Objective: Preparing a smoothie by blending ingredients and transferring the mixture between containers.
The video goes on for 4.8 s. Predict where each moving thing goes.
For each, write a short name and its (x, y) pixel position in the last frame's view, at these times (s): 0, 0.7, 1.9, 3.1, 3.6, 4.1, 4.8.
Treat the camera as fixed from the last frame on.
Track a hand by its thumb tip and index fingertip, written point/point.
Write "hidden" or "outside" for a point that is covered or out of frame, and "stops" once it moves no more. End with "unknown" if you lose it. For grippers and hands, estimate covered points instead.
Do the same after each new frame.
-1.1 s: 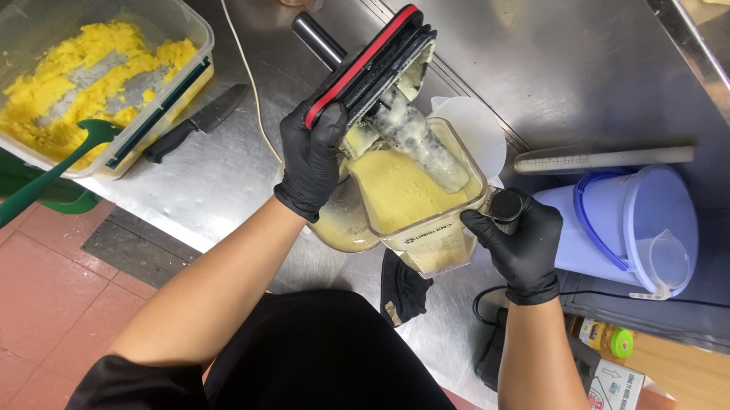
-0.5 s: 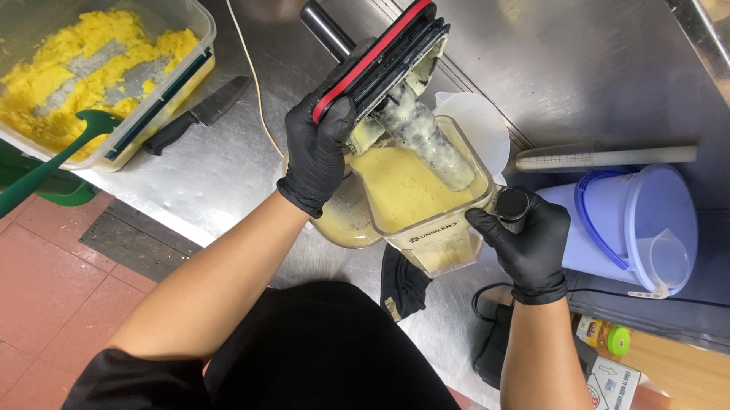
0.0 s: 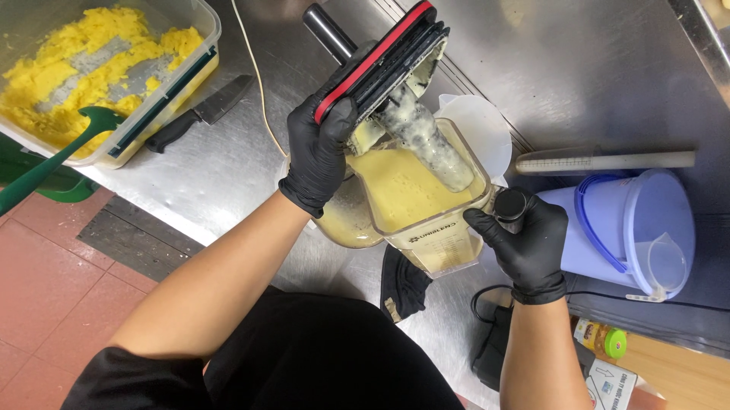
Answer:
black and red blender lid with tamper: (387, 84) (386, 84) (401, 98) (416, 127) (411, 120) (376, 89) (373, 82)
left hand: (347, 104)/(361, 95) (347, 101)/(356, 109) (367, 128)/(374, 74) (401, 160)/(405, 94) (396, 160)/(405, 97) (325, 102)/(342, 119) (319, 95)/(345, 104)
right hand: (471, 216)/(487, 206) (470, 215)/(486, 202) (469, 213)/(485, 199) (461, 207)/(481, 195) (462, 206)/(480, 194) (459, 204)/(481, 196) (458, 196)/(484, 193)

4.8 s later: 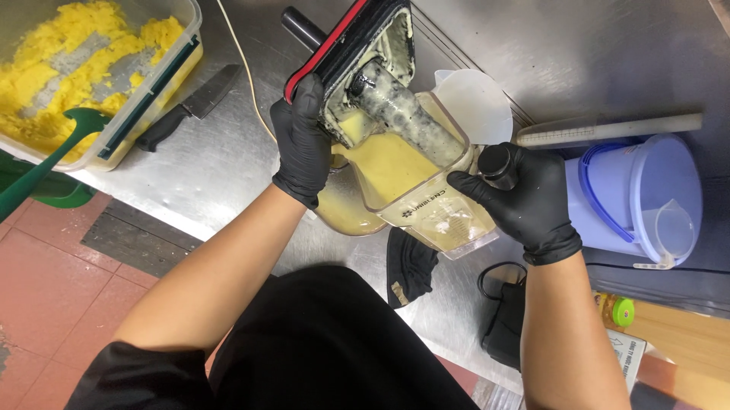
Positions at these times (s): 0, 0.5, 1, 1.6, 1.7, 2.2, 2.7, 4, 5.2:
clear blender jar: (424, 182) (419, 174) (417, 171) (414, 169) (413, 168) (403, 165) (404, 167) (407, 164) (431, 174)
black and red blender lid with tamper: (363, 71) (353, 65) (352, 64) (347, 63) (348, 62) (341, 70) (340, 70) (341, 72) (404, 80)
left hand: (308, 87)/(335, 95) (299, 85)/(329, 82) (299, 80)/(324, 77) (295, 79)/(316, 66) (295, 81)/(317, 65) (288, 78)/(307, 59) (290, 76)/(310, 59) (289, 76)/(312, 59) (371, 86)/(380, 49)
right hand: (456, 181)/(481, 176) (448, 169)/(471, 161) (446, 162)/(464, 151) (444, 160)/(466, 151) (444, 158)/(466, 151) (434, 148)/(453, 146) (433, 147)/(453, 143) (434, 144)/(456, 138) (483, 171)/(490, 177)

